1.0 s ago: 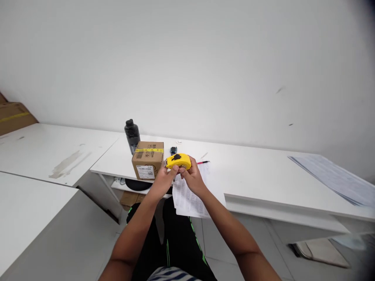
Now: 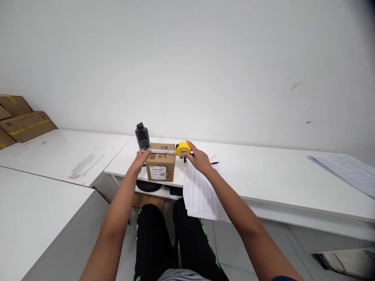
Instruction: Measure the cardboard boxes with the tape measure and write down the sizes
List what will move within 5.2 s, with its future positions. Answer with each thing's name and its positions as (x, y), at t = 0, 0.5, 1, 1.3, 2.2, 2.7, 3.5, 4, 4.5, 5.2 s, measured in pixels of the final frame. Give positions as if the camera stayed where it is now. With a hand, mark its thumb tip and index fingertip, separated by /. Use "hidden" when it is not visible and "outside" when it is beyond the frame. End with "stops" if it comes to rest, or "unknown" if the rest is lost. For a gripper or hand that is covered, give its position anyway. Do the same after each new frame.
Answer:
yellow tape measure: (183, 149) (184, 155) (176, 144) (164, 143) (188, 174) (171, 155) (170, 152) (155, 154) (153, 155) (163, 155)
small cardboard box with yellow tape: (161, 162) (161, 162) (161, 163) (168, 171) (169, 169) (167, 172) (162, 171) (167, 174) stops
left hand: (151, 149)/(148, 153) (148, 145)/(150, 147) (161, 152)/(158, 145) (163, 155)/(158, 149) (157, 153)/(161, 150) (156, 152)/(158, 147) (154, 155)/(153, 156) (149, 155)/(153, 155) (145, 157)/(153, 162) (156, 164)/(154, 159)
right hand: (184, 153)/(186, 142) (183, 160)/(188, 151) (172, 146)/(176, 143) (161, 146)/(166, 142) (183, 177)/(186, 163) (168, 160)/(172, 148) (171, 152)/(173, 148) (154, 157)/(154, 145) (153, 160)/(152, 148) (164, 161)/(161, 150)

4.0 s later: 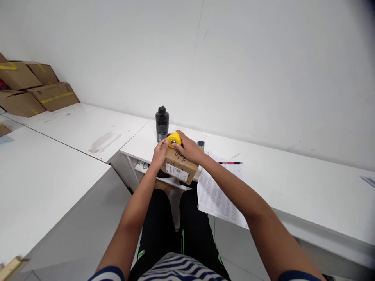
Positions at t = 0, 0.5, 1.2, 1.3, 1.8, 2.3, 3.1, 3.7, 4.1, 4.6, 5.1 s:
yellow tape measure: (174, 140) (172, 141) (183, 143) (194, 148) (225, 160) (202, 151) (215, 168) (238, 187) (232, 172) (230, 168) (230, 168)
small cardboard box with yellow tape: (182, 162) (182, 164) (185, 164) (186, 161) (184, 158) (182, 159) (181, 153) stops
red pen: (230, 163) (230, 163) (230, 163) (230, 163) (230, 163) (230, 163) (230, 163) (229, 158) (241, 152) (264, 171) (264, 172)
left hand: (168, 140)/(171, 140) (163, 141)/(170, 148) (173, 151)/(171, 145) (173, 151)/(171, 145) (171, 149)/(169, 144) (171, 150)/(169, 145) (185, 164)/(181, 154) (243, 193)/(235, 184) (236, 172)/(231, 170) (234, 167)/(231, 166) (233, 167)/(230, 165)
right hand: (174, 143)/(175, 131) (172, 146)/(172, 132) (184, 149)/(182, 136) (195, 154)/(193, 141) (227, 166)/(227, 151) (203, 156)/(203, 144) (212, 176)/(219, 162) (241, 161)/(237, 158) (248, 158)/(244, 157) (250, 163)/(249, 171) (250, 165)/(249, 172)

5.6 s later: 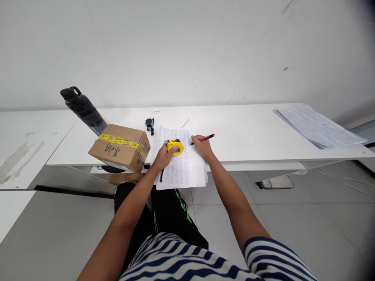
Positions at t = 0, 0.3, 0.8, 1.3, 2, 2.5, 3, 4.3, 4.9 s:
yellow tape measure: (175, 147) (175, 147) (176, 147) (175, 148) (182, 162) (154, 198) (176, 157) (154, 145) (126, 169)
small cardboard box with yellow tape: (120, 148) (120, 148) (120, 148) (120, 148) (120, 148) (120, 148) (122, 155) (125, 155) (124, 150)
red pen: (203, 139) (204, 139) (205, 139) (205, 139) (184, 143) stops
left hand: (176, 146)/(176, 142) (176, 145)/(176, 143) (176, 146)/(177, 143) (176, 147)/(176, 144) (187, 171)/(181, 157) (134, 189)/(138, 190) (98, 135)/(94, 143) (94, 134)/(95, 137) (129, 128)/(126, 132)
right hand: (193, 136)/(193, 143) (193, 137)/(193, 144) (194, 137)/(194, 143) (194, 136)/(195, 143) (191, 155)/(187, 145) (155, 200)/(154, 184) unknown

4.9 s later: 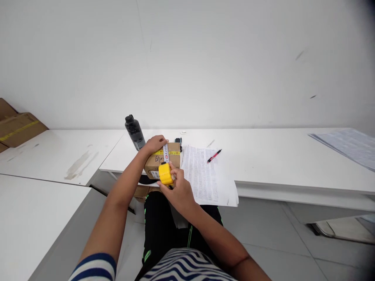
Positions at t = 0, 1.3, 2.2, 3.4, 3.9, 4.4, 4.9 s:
yellow tape measure: (166, 173) (167, 166) (192, 152) (158, 146) (179, 147) (173, 146) (171, 146)
small cardboard box with yellow tape: (161, 159) (159, 159) (154, 153) (155, 162) stops
left hand: (169, 141)/(165, 145) (176, 143)/(173, 145) (149, 155)/(141, 145) (142, 155)/(139, 148) stops
right hand: (160, 182)/(168, 171) (161, 179)/(167, 160) (189, 150)/(194, 145) (155, 154)/(153, 144) (178, 154)/(175, 144) (171, 152)/(169, 142) (170, 153)/(168, 140)

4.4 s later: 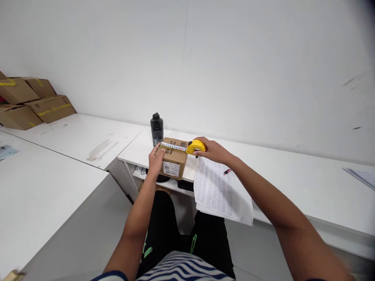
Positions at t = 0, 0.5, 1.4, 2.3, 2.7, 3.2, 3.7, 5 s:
yellow tape measure: (196, 147) (194, 146) (199, 149) (169, 140) (168, 138) stops
red pen: (227, 171) (227, 171) (227, 171) (227, 171) (234, 166) (257, 173) (257, 171) (262, 171)
right hand: (194, 152)/(192, 143) (193, 152)/(192, 140) (203, 156)/(215, 139) (182, 145)/(182, 134) (244, 166)/(237, 159) (246, 163)/(240, 170) (240, 167)/(242, 175) (243, 168)/(245, 176)

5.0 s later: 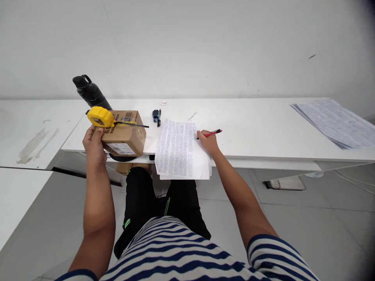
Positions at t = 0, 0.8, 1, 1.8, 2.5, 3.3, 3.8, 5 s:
yellow tape measure: (101, 117) (101, 117) (101, 117) (101, 116) (101, 117) (103, 122) (126, 123) (141, 127)
small cardboard box with yellow tape: (124, 133) (124, 133) (124, 133) (124, 133) (124, 133) (122, 139) (120, 141) (124, 142)
red pen: (210, 133) (210, 134) (209, 135) (210, 133) (208, 132) (126, 156) stops
right hand: (198, 132)/(200, 140) (199, 132)/(201, 139) (199, 132)/(201, 140) (200, 132)/(202, 140) (201, 132)/(206, 139) (177, 126)/(182, 109) (124, 129)/(117, 113) (136, 135)/(130, 118)

